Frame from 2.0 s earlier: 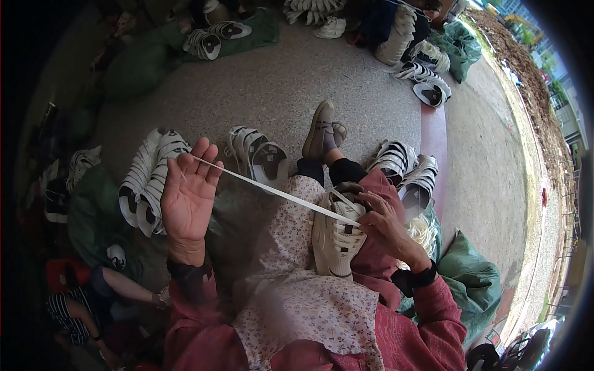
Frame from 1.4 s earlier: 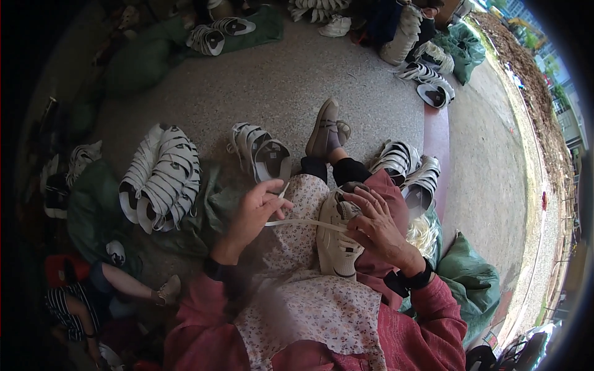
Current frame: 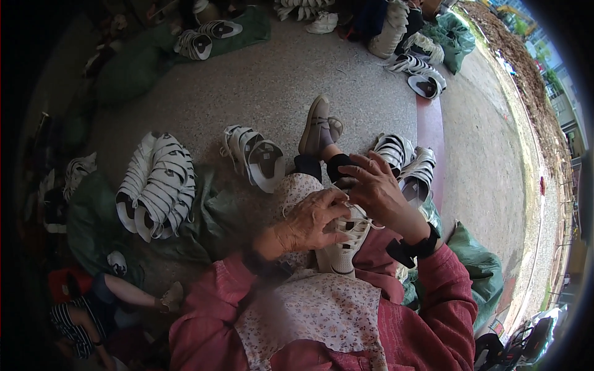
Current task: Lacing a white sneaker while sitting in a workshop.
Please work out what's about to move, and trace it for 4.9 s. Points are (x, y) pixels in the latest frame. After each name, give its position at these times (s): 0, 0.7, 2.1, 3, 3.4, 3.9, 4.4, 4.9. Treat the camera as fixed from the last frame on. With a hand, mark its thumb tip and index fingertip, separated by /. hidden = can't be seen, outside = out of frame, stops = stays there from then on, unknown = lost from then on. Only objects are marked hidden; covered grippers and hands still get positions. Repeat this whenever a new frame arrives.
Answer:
white shoelace: (351, 225) (359, 208) (351, 217) (342, 226) (346, 224) (346, 220) (347, 218) (349, 227)
left hand: (346, 236)/(343, 220) (344, 216)/(332, 224) (321, 221)/(334, 204) (324, 207)/(320, 216) (334, 209)/(326, 224) (338, 198)/(347, 197) (328, 219)/(328, 208) (331, 223)/(327, 219)
right hand: (356, 200)/(350, 193) (437, 173)/(431, 170) (379, 219)/(378, 211) (342, 215)/(340, 211) (355, 214)/(362, 214) (358, 199)/(362, 197) (367, 203)/(363, 195) (357, 217)/(354, 213)

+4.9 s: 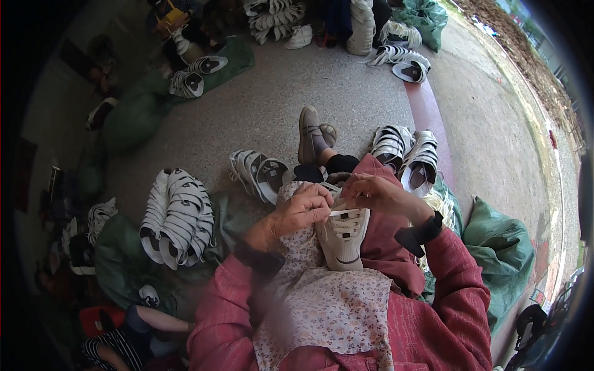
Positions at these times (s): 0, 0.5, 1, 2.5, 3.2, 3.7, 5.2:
left hand: (327, 216)/(324, 213) (314, 199)/(321, 209) (328, 221)/(329, 219) (336, 212)/(332, 212) (336, 221)/(329, 215) (333, 216)/(329, 212) (327, 194)/(328, 204)
right hand: (352, 206)/(347, 202) (360, 200)/(357, 195) (350, 207)/(350, 209) (369, 180)/(370, 181) (342, 203)/(339, 195) (340, 199)/(337, 197) (366, 167)/(358, 159)

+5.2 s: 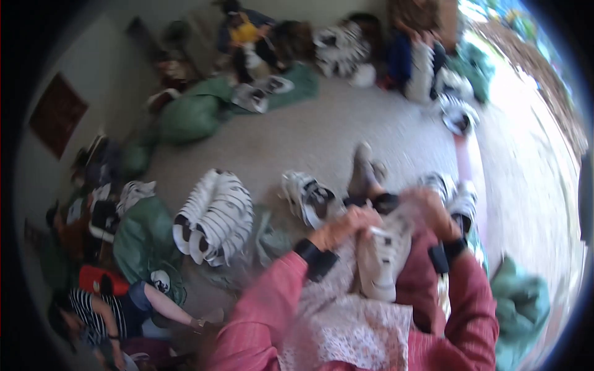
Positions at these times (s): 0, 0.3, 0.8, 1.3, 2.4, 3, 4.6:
left hand: (374, 222)/(373, 233) (374, 218)/(366, 234) (369, 215)/(363, 232) (374, 220)/(374, 226) (391, 215)/(388, 211) (367, 244)/(375, 234) (368, 232)/(365, 234)
right hand: (413, 205)/(407, 196) (453, 200)/(446, 200) (411, 227)/(410, 233) (409, 225)/(410, 217) (406, 234)/(407, 231) (399, 236)/(399, 232) (401, 238)/(409, 234)

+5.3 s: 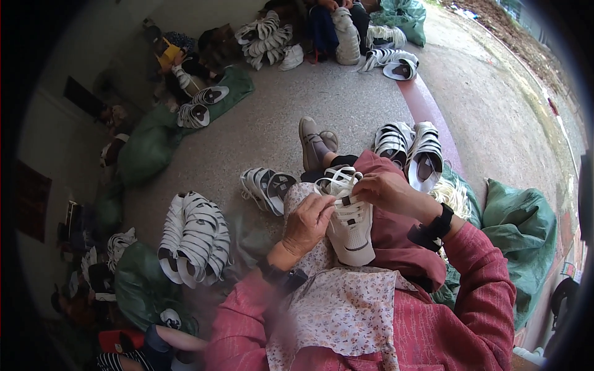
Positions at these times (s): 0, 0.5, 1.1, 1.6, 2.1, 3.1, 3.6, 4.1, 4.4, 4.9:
left hand: (334, 211)/(334, 203) (337, 208)/(333, 204) (338, 216)/(329, 209) (341, 216)/(327, 211) (328, 197)/(320, 186) (331, 207)/(331, 207) (333, 206)/(329, 208) (344, 208)/(340, 204) (332, 201)/(329, 204) (319, 194)/(322, 197)
right hand: (362, 200)/(359, 196) (360, 201)/(361, 196) (361, 201)/(364, 198) (356, 193)/(373, 191) (362, 186)/(362, 181) (367, 206)/(362, 198) (365, 205)/(372, 195) (361, 198)/(367, 188) (361, 192)/(368, 190) (364, 185)/(362, 183)

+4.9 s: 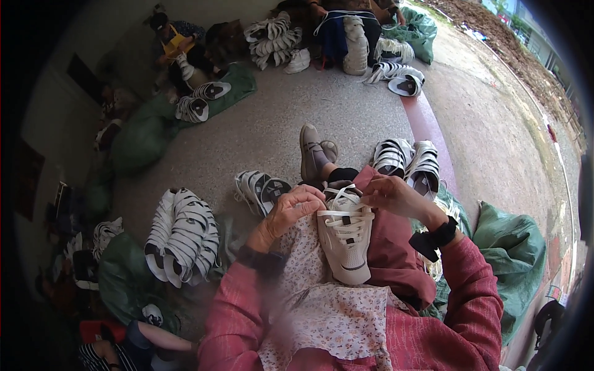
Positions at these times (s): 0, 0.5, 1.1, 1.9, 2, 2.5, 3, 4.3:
white sneaker upper: (345, 238) (346, 242) (346, 236) (344, 238) (344, 238) (339, 227) (302, 196) (337, 265)
white shoelace: (345, 214) (346, 220) (347, 213) (345, 212) (346, 212) (332, 203) (279, 181) (333, 241)
white sneaker upper: hidden hidden hidden hidden hidden hidden (341, 240) (371, 215)
left hand: (320, 210)/(322, 212) (324, 222)/(331, 205) (325, 221)/(328, 211) (327, 191)/(329, 196) (331, 193)/(329, 196) (331, 189)/(334, 184) (257, 165)/(260, 147) (354, 216)/(355, 202)
right hand: (365, 204)/(364, 201) (339, 201)/(334, 199) (361, 185)/(359, 179) (371, 203)/(366, 194) (365, 198)/(359, 193) (375, 189)/(361, 190) (350, 194)/(349, 200) (387, 162)/(379, 169)

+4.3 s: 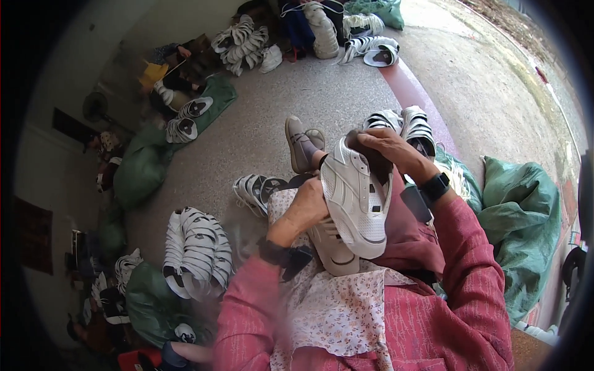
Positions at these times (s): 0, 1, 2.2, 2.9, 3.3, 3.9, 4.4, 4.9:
white sneaker upper: (357, 195) (338, 223) (333, 222) (333, 219) (337, 221) (335, 206) (347, 221) (345, 221)
left hand: (341, 200)/(340, 185) (307, 173)/(306, 163) (314, 181)/(319, 175) (316, 201)/(307, 187) (338, 209)/(316, 176) (328, 204)/(319, 176) (347, 198)/(335, 170) (339, 197)/(334, 171)
right hand: (360, 138)/(356, 146) (321, 165)/(319, 164) (323, 170)/(328, 160) (326, 180)/(326, 184) (342, 168)/(327, 171) (336, 208)/(323, 191) (402, 355)/outside (163, 113)/(159, 264)

